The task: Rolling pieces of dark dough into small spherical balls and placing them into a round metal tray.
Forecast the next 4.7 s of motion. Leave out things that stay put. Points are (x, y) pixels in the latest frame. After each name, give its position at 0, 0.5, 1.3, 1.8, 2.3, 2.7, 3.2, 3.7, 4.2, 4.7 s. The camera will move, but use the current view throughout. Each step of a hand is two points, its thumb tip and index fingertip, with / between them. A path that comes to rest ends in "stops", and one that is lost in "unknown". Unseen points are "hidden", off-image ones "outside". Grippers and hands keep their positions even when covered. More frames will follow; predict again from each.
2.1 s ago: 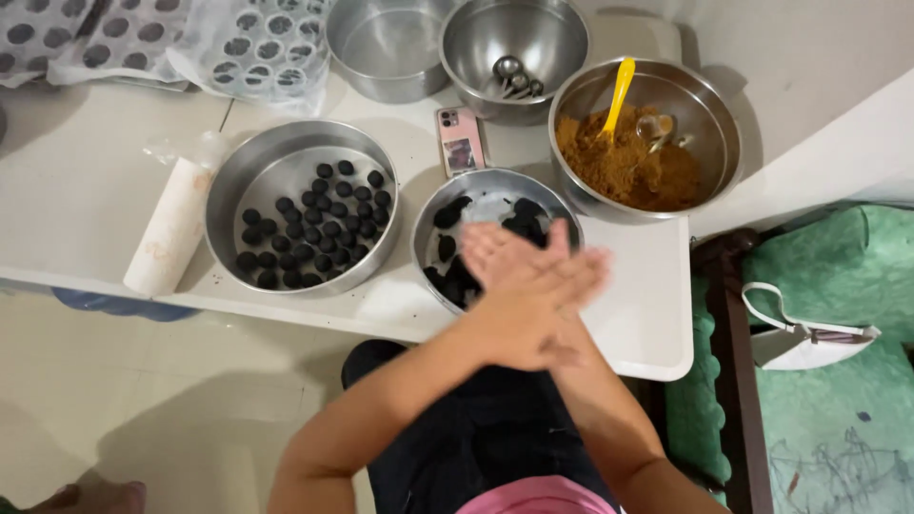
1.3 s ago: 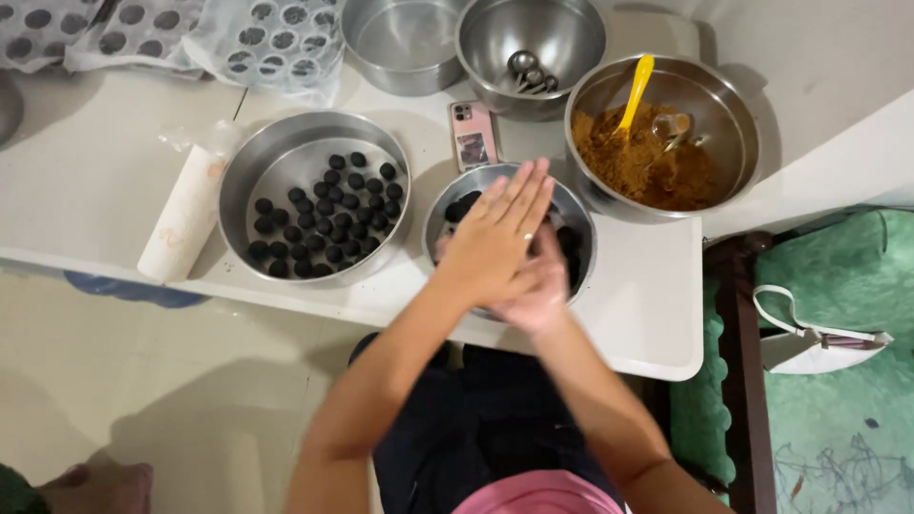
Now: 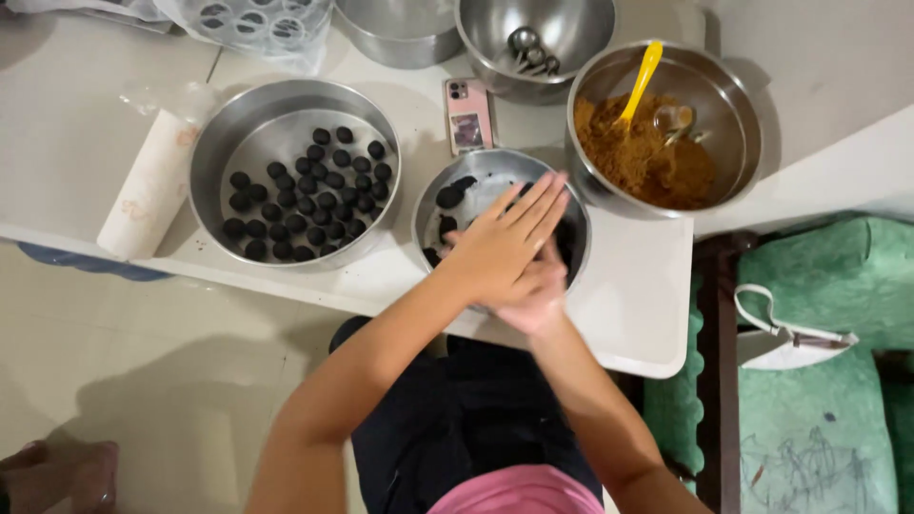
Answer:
dark dough ball: (514, 268) (517, 291) (503, 277) (493, 281) (491, 281) (511, 308) (515, 291) (300, 188) (257, 163) (278, 161)
left hand: (563, 287)/(570, 203) (574, 310)/(581, 223) (552, 277)/(536, 192) (552, 293)/(550, 218) (531, 298)/(533, 225) (538, 364)/(557, 279) (524, 333)/(559, 295) (320, 193)/(312, 175) (255, 169)/(258, 161) (280, 168)/(284, 152)
right hand: (559, 241)/(460, 230) (539, 225)/(453, 229) (491, 229)/(437, 227) (510, 218)/(430, 213) (551, 236)/(504, 189) (531, 230)/(457, 225) (536, 229)/(456, 231) (626, 228)/(586, 205) (538, 213)/(534, 208) (487, 242)/(482, 220)

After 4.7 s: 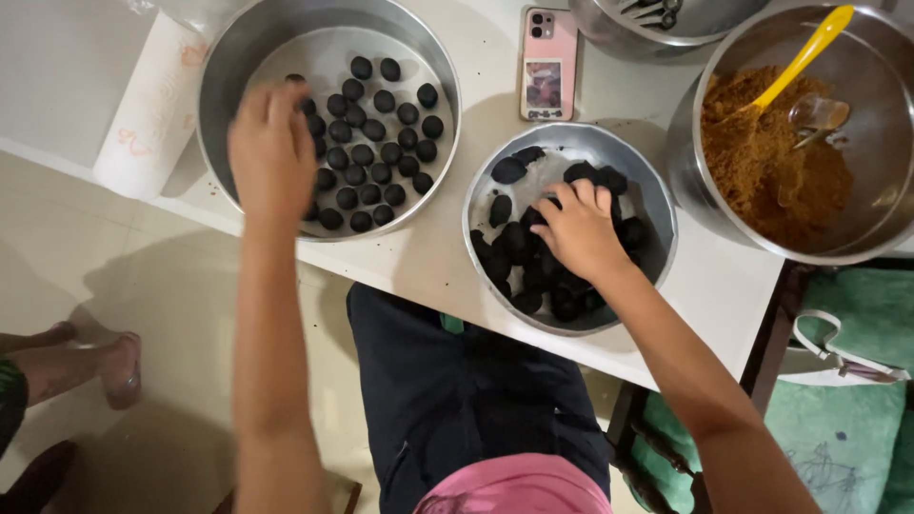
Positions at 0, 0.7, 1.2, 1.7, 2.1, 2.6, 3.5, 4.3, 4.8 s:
dark dough ball: (554, 204) (536, 307) (574, 349) (583, 322) (585, 327) (580, 302) (580, 306) (593, 353) (557, 348)
left hand: (298, 117)/(303, 95) (553, 303)/(555, 265) (654, 392)/(658, 330) (643, 353)/(650, 268) (631, 356)/(654, 265) (653, 359)/(700, 284) (649, 364)/(697, 286) (619, 438)/(698, 354) (631, 394)/(697, 279)
right hand: (537, 230)/(536, 202) (514, 295)/(509, 278) (594, 273)/(530, 243) (615, 293)/(560, 240) (621, 279)/(563, 234) (609, 270)/(535, 219) (619, 264)/(556, 199) (637, 262)/(516, 245) (608, 278)/(471, 258)

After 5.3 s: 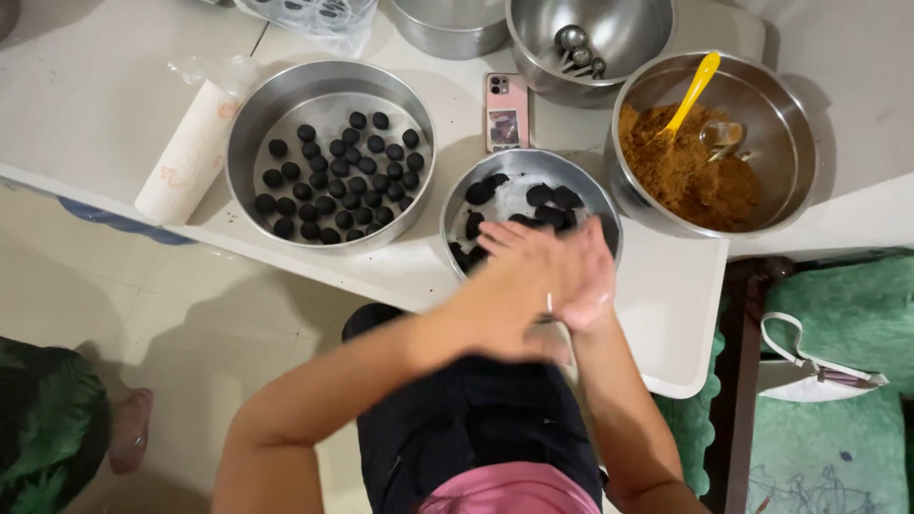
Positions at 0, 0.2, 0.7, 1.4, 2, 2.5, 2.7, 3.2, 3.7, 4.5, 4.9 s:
dark dough ball: (550, 290) (532, 309) (530, 323) (523, 290) (517, 297) (554, 270) (490, 219) (328, 122) (331, 114) (339, 129) (339, 129)
dark dough ball: hidden hidden hidden hidden hidden hidden hidden hidden hidden (545, 215) (512, 220)
left hand: (565, 343)/(604, 255) (614, 382)/(648, 272) (621, 393)/(652, 288) (533, 233)/(551, 154) (585, 350)/(608, 250) (564, 301)/(570, 258) (494, 213)/(502, 205) (341, 132)/(337, 122) (339, 134)/(339, 104) (429, 214)/(435, 190) (492, 187)/(515, 189)
right hand: (590, 206)/(488, 227) (528, 226)/(436, 262) (514, 241)/(421, 280) (556, 230)/(480, 223) (560, 237)/(464, 232) (597, 215)/(524, 195) (607, 207)/(547, 181) (651, 213)/(593, 196) (622, 202)/(580, 195) (539, 229)/(547, 218) (521, 232)/(537, 212)

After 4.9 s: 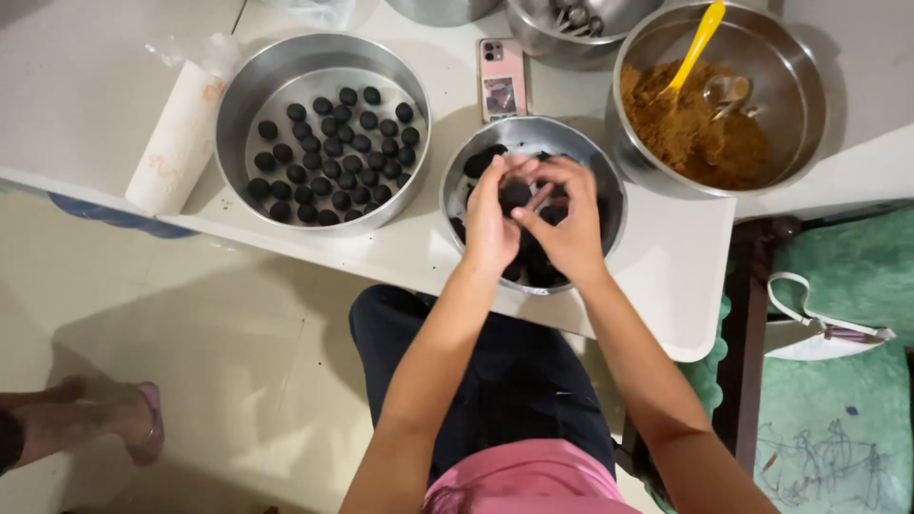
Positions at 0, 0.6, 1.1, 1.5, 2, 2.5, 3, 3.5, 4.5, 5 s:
dark dough ball: (516, 193) (553, 242) (562, 264) (548, 245) (543, 253) (551, 251) (559, 279) (556, 257) (543, 277) (547, 259)
left hand: (493, 159)/(518, 159) (611, 226)/(598, 151) (632, 293)/(656, 216) (615, 251)/(630, 172) (621, 253)/(638, 176) (603, 262)/(626, 178) (621, 344)/(655, 253) (584, 311)/(618, 207) (593, 345)/(652, 240) (563, 296)/(597, 205)
right hand: (525, 204)/(542, 182) (590, 186)/(512, 170) (570, 199)/(509, 176) (583, 204)/(514, 179) (576, 213)/(507, 188) (587, 207)/(531, 167) (579, 196)/(507, 179) (608, 199)/(548, 152) (569, 193)/(467, 200) (594, 203)/(543, 159)

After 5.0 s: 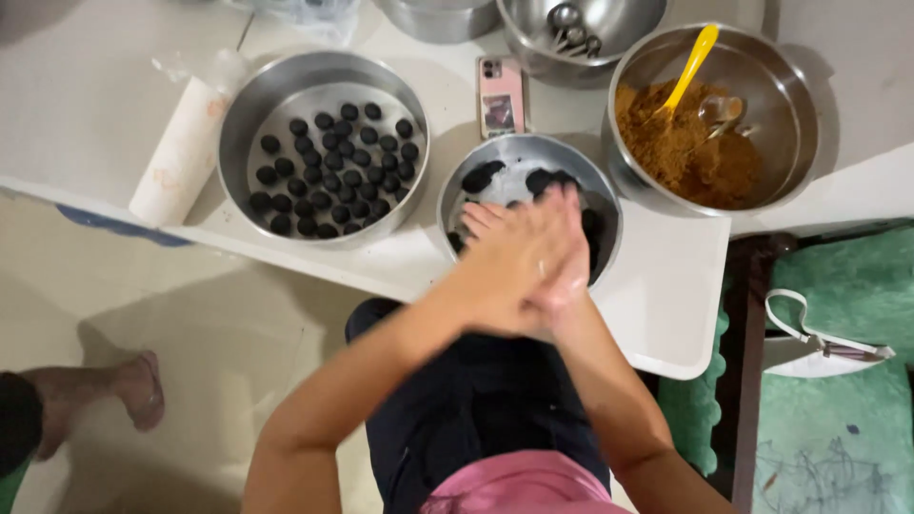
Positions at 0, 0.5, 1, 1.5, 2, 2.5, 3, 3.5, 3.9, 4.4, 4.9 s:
dark dough ball: (531, 277) (538, 273) (556, 291) (539, 264) (554, 296) (519, 279) (535, 288) (511, 291) (519, 279) (512, 276) (523, 295)
left hand: (547, 314)/(578, 225) (620, 300)/(637, 186) (619, 370)/(656, 264) (591, 286)/(594, 166) (589, 379)/(626, 275) (588, 310)/(613, 207) (577, 372)/(595, 256) (577, 332)/(593, 219) (606, 305)/(614, 185) (522, 305)/(534, 202) (567, 342)/(576, 243)
right hand: (576, 224)/(528, 181) (562, 210)/(477, 203) (568, 204)/(478, 198) (572, 216)/(494, 156) (580, 200)/(488, 198) (540, 212)/(441, 216) (535, 228)/(477, 206) (537, 232)/(455, 221) (539, 218)/(441, 224) (562, 211)/(498, 192) (587, 243)/(510, 196)

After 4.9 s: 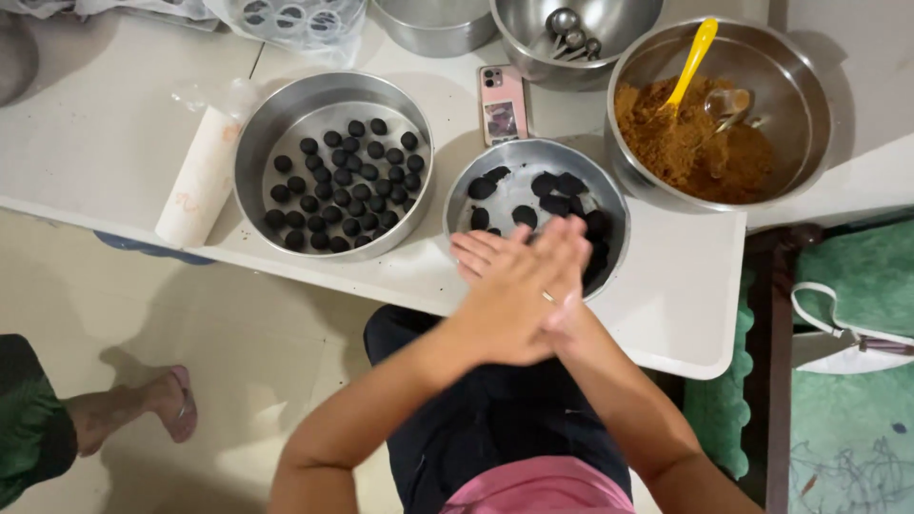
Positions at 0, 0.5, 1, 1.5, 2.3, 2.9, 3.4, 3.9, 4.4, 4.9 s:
dark dough ball: (528, 297) (511, 274) (517, 276) (507, 269) (378, 207) (386, 125) (388, 132) stops
dark dough piece: (524, 217) (524, 217) (524, 217) (524, 217) (524, 217) (524, 217) (524, 217) (525, 218) (493, 273) (554, 279)
left hand: (576, 343)/(581, 242) (538, 249)/(512, 174) (505, 288)/(535, 256) (494, 283)/(515, 252) (373, 176)/(376, 208) (381, 128)/(389, 122) (413, 168)/(415, 155) (414, 285)/(419, 274) (467, 229)/(492, 215) (531, 239)/(545, 223)
right hand: (594, 241)/(516, 197) (557, 215)/(484, 219) (555, 217)/(471, 215) (553, 211)/(466, 209) (626, 224)/(565, 208) (655, 206)/(604, 193) (540, 214)/(540, 198) (524, 232)/(518, 207) (485, 282)/(484, 259) (577, 237)/(540, 224)

